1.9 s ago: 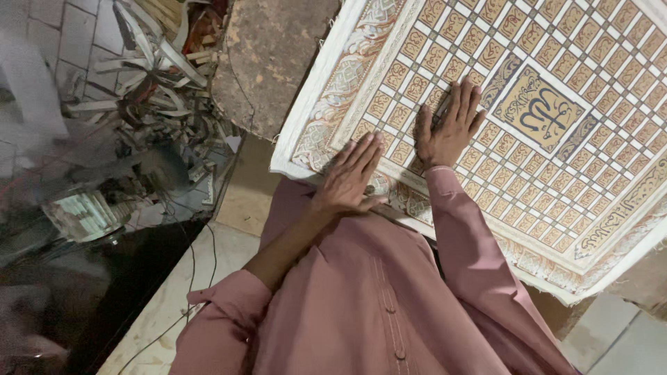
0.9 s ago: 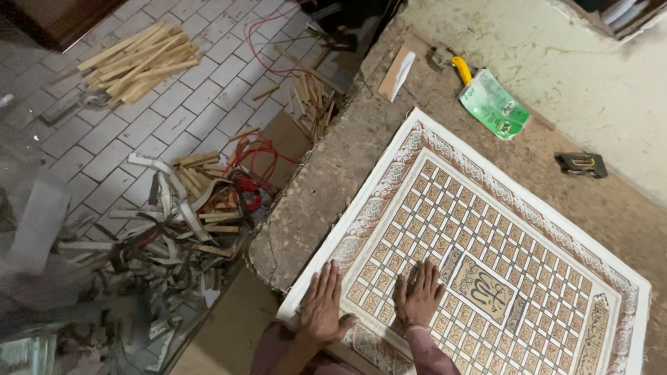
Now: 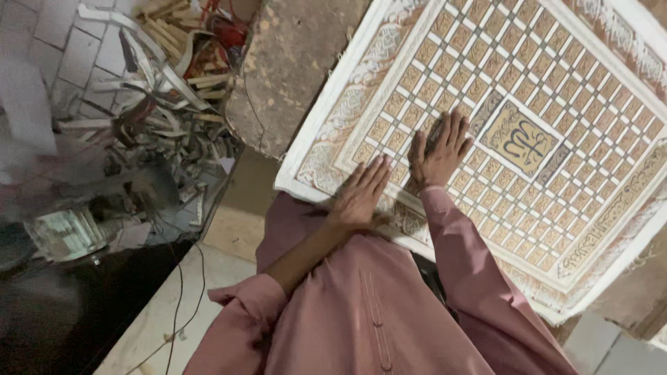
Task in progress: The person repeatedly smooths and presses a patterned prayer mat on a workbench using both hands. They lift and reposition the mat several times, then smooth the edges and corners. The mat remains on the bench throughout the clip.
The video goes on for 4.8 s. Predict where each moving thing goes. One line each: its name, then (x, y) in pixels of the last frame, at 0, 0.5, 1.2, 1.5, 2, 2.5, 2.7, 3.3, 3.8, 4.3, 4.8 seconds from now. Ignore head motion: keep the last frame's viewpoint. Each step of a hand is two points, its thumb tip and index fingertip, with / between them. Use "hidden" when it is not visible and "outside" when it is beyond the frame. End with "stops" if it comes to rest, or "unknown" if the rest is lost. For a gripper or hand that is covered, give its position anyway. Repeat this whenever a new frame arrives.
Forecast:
patterned prayer mat with gold calligraphy: (519, 140) (518, 140) (518, 142) (519, 143) (521, 142) (519, 143) (519, 142) (518, 142) (516, 147) (517, 145) (502, 154)
left hand: (396, 216)/(386, 163) (387, 191)/(363, 138) (387, 191)/(373, 137) (372, 165)/(344, 114) (361, 190)/(338, 138) (395, 220)/(387, 165) (349, 204)/(327, 151) (370, 219)/(356, 164) (396, 241)/(395, 182) (352, 133)/(361, 109) (352, 132)/(358, 110)
right hand: (420, 132)/(447, 112) (417, 136)/(445, 116) (418, 136)/(446, 116) (415, 138)/(444, 118) (417, 135)/(445, 115) (418, 136)/(445, 115) (417, 138)/(444, 118) (416, 136)/(445, 117) (415, 139)/(438, 120) (349, 159)/(370, 133) (400, 197)/(428, 181)

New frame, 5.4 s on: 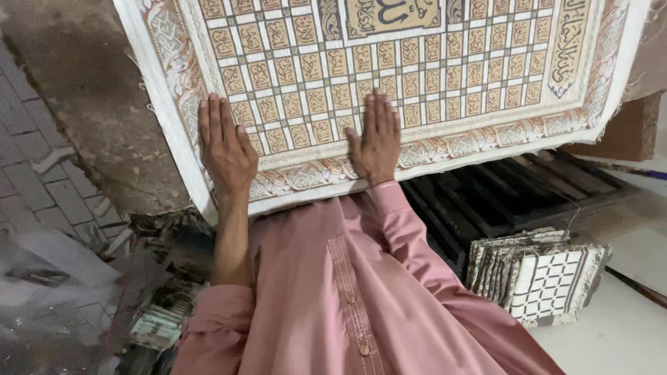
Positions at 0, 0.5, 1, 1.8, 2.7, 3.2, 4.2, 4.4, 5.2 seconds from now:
patterned prayer mat with gold calligraphy: (392, 10) (394, 9) (392, 9) (385, 21) (382, 14) (378, 6) (375, 6) (379, 5) (369, 4)
left hand: (236, 124)/(222, 98) (239, 122)/(226, 97) (324, 149)/(285, 107) (270, 134)/(256, 103) (269, 133)/(253, 103) (267, 135)/(252, 107) (262, 137)/(244, 112) (262, 136)/(245, 109) (256, 135)/(237, 109)
right hand: (347, 129)/(368, 95) (319, 126)/(346, 93) (345, 117)/(350, 97) (300, 142)/(310, 106) (377, 119)/(398, 87) (431, 97)/(471, 80) (480, 57)/(503, 33) (452, 57)/(481, 32) (503, 91)/(535, 71)

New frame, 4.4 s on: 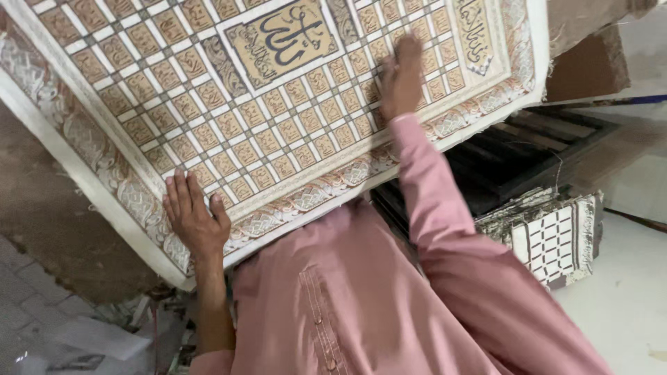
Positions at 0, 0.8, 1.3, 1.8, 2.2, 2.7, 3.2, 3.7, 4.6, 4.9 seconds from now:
patterned prayer mat with gold calligraphy: (282, 42) (274, 44) (264, 45) (256, 48) (254, 53) (260, 58) (270, 45) (275, 41) (258, 47) (263, 44)
left hand: (214, 193)/(191, 173) (207, 195)/(183, 175) (345, 144)/(327, 117) (423, 128)/(389, 102) (468, 117)/(435, 82) (447, 120)/(403, 92) (434, 119)/(390, 89) (435, 94)/(426, 56) (382, 95)/(359, 71) (413, 91)/(387, 63)
right hand: (373, 64)/(392, 33) (437, 78)/(463, 50) (382, 133)/(383, 102) (448, 78)/(449, 48) (455, 76)/(448, 51) (460, 73)/(448, 52) (488, 64)/(469, 41) (475, 67)/(463, 39) (462, 76)/(478, 44) (484, 61)/(495, 36)

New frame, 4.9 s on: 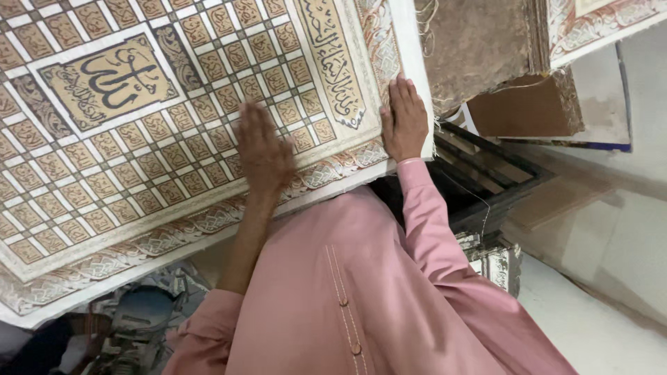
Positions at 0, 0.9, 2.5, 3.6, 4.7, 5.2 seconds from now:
patterned prayer mat with gold calligraphy: (108, 81) (105, 87) (152, 31) (125, 81) (124, 81) (115, 79)
left hand: (296, 134)/(268, 104) (388, 140)/(346, 98) (389, 149)/(381, 97) (268, 126)/(252, 99) (262, 118)/(246, 95) (262, 119)/(246, 94)
right hand: (384, 107)/(397, 82) (399, 109)/(396, 87) (411, 86)/(414, 53) (362, 121)/(379, 86) (419, 115)/(413, 116) (420, 111)/(429, 109)

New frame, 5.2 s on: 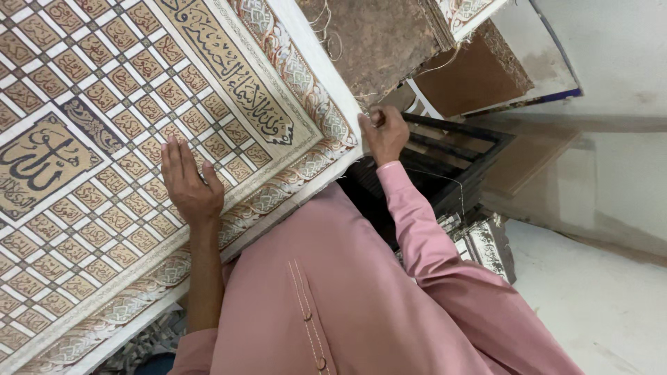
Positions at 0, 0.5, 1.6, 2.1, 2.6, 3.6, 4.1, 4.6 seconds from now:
patterned prayer mat with gold calligraphy: (38, 162) (41, 164) (26, 166) (40, 181) (43, 176) (63, 164) stops
left hand: (203, 161)/(182, 142) (204, 161)/(183, 143) (211, 171)/(191, 151) (221, 180)/(197, 160) (226, 179)/(203, 158) outside outside outside
right hand: (357, 112)/(366, 108) (334, 72)/(333, 63) outside unknown

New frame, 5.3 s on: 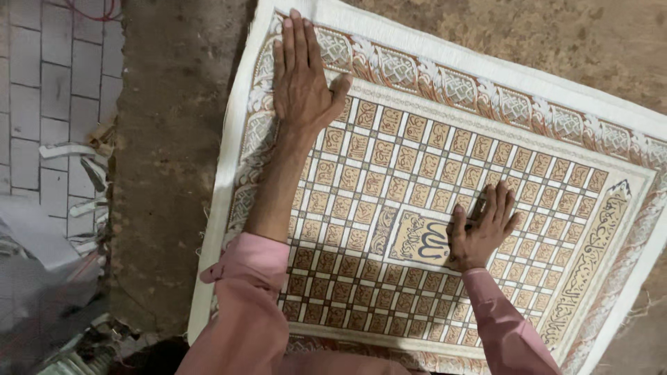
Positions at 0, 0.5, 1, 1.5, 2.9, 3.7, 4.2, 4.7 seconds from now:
left hand: (352, 68)/(304, 23) (277, 21)/(262, 3) outside (249, 21)/(249, 23) (352, 71)/(308, 31) (304, 53)/(251, 3) (277, 66)/(246, 20) (245, 127)/(229, 86)

